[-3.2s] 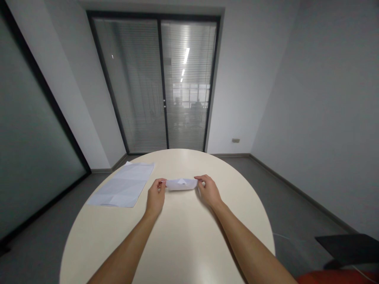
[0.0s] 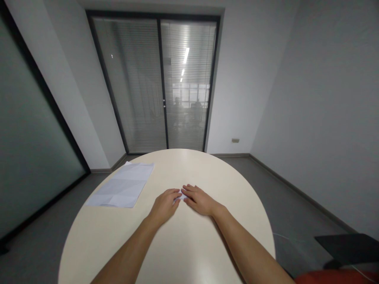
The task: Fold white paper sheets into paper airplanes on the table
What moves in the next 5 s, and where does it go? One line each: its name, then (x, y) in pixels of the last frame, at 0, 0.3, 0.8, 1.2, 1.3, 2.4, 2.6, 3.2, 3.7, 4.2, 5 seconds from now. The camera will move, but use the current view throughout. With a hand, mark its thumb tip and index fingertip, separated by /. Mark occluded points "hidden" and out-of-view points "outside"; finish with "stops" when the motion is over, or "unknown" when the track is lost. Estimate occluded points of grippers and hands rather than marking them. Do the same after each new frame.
small folded white paper boat: (182, 196) (183, 195) (182, 192) (185, 185) (186, 183) hidden hidden (221, 167) stops
creased white paper sheet: (123, 185) (123, 185) (123, 185) (123, 185) (123, 185) (123, 185) (123, 185) (123, 185) (124, 184) (126, 183) (183, 190)
left hand: (179, 199)/(183, 195) (179, 199)/(183, 193) (182, 202)/(182, 192) (180, 199)/(178, 186) (179, 199)/(177, 187) (176, 194)/(177, 188) (175, 193)/(176, 186) (142, 186)/(136, 182) (142, 186)/(139, 187) (139, 182)/(138, 186) (187, 207)/(185, 211)
right hand: (186, 200)/(179, 190) (187, 197)/(179, 190) (189, 197)/(183, 193) (195, 190)/(191, 190) (196, 190)/(193, 191) unknown

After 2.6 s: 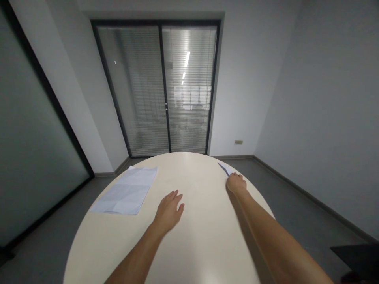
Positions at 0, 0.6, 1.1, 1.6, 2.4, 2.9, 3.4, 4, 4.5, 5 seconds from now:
creased white paper sheet: (127, 190) (127, 190) (129, 194) (130, 192) (191, 201) (196, 215) (193, 216) (188, 208) (188, 208) (196, 215)
left hand: (182, 204)/(182, 196) (146, 196)/(141, 191) (147, 196)/(144, 197) (144, 192)/(143, 196) (196, 221)/(193, 225) (186, 213)/(184, 198) (188, 216)/(185, 201) (177, 205)/(178, 196) (179, 208)/(177, 197) (185, 212)/(188, 203)

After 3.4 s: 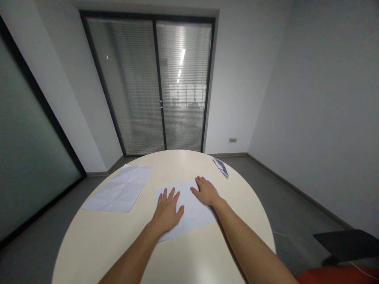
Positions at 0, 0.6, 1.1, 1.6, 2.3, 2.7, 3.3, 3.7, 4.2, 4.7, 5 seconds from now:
creased white paper sheet: (187, 207) (181, 200) (182, 200) (190, 205) (176, 188) (179, 186) (178, 185) (178, 182) (180, 182) stops
left hand: (182, 207)/(179, 193) (171, 197)/(172, 188) (173, 199)/(171, 189) (178, 203)/(181, 194) (173, 199)/(171, 192) (179, 208)/(180, 195) (177, 205)/(179, 198) (171, 194)/(173, 195) (166, 189)/(165, 187) (166, 187)/(164, 186) (167, 189)/(165, 183)
right hand: (191, 189)/(195, 179) (178, 200)/(179, 188) (195, 189)/(200, 180) (197, 187)/(197, 183) (187, 200)/(183, 193) (188, 201)/(184, 195) (187, 200)/(185, 200) (191, 197)/(190, 194) (196, 185)/(196, 186) (198, 182)/(198, 181) (200, 179)/(200, 175)

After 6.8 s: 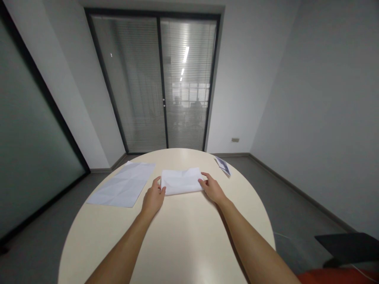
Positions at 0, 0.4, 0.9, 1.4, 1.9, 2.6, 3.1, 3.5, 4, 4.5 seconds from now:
creased white paper sheet: (182, 181) (181, 181) (182, 183) (183, 187) (182, 189) (184, 191) (179, 188) stops
left hand: (164, 187)/(160, 178) (163, 187)/(159, 178) (164, 188)/(161, 178) (169, 191)/(170, 182) (178, 199)/(178, 188) (179, 202)/(179, 191) (179, 201)/(176, 189) (179, 200)/(175, 188) (179, 200)/(175, 188) (176, 197)/(177, 193)
right hand: (200, 180)/(200, 174) (199, 179)/(200, 173) (199, 180)/(199, 174) (198, 182)/(196, 180) (184, 194)/(179, 186) (194, 187)/(194, 181) (190, 190)/(187, 188) (187, 198)/(184, 191) (186, 198)/(184, 193) (187, 195)/(186, 195)

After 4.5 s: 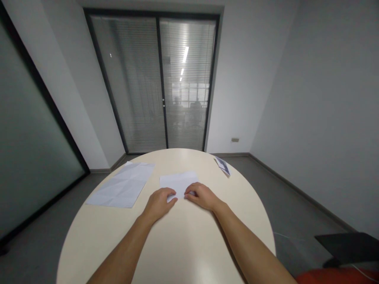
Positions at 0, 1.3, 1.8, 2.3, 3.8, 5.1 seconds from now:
creased white paper sheet: (179, 186) (180, 186) (179, 183) (179, 182) (180, 198) (185, 198)
left hand: (175, 198)/(176, 194) (177, 199)/(179, 195) (172, 191)/(172, 193) (162, 179)/(162, 180) (167, 192)/(164, 182) (179, 202)/(183, 197)
right hand: (186, 196)/(185, 195) (185, 198)/(183, 196) (189, 192)/(188, 192) (196, 180)/(195, 183) (185, 199)/(186, 184) (193, 189)/(194, 180)

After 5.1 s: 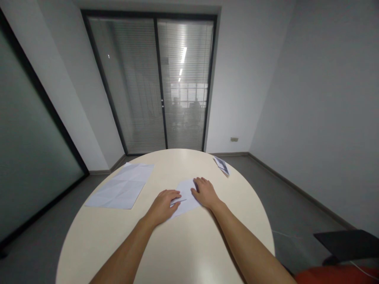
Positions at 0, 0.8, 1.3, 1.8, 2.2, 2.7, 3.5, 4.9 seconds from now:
creased white paper sheet: (184, 198) (183, 205) (187, 201) (186, 190) (180, 187) (179, 188) (176, 185) (176, 189)
left hand: (178, 203)/(183, 198) (178, 202)/(180, 192) (179, 204)/(181, 195) (184, 208)/(186, 200) (182, 203)/(185, 199) (180, 205)/(185, 200) (180, 200)/(181, 199) (173, 194)/(173, 184)
right hand: (193, 189)/(193, 180) (188, 195)/(186, 185) (187, 196)/(189, 184) (190, 190)/(186, 186) (187, 194)/(183, 189) (188, 193)/(184, 188) (183, 200)/(181, 197) (187, 201)/(183, 201)

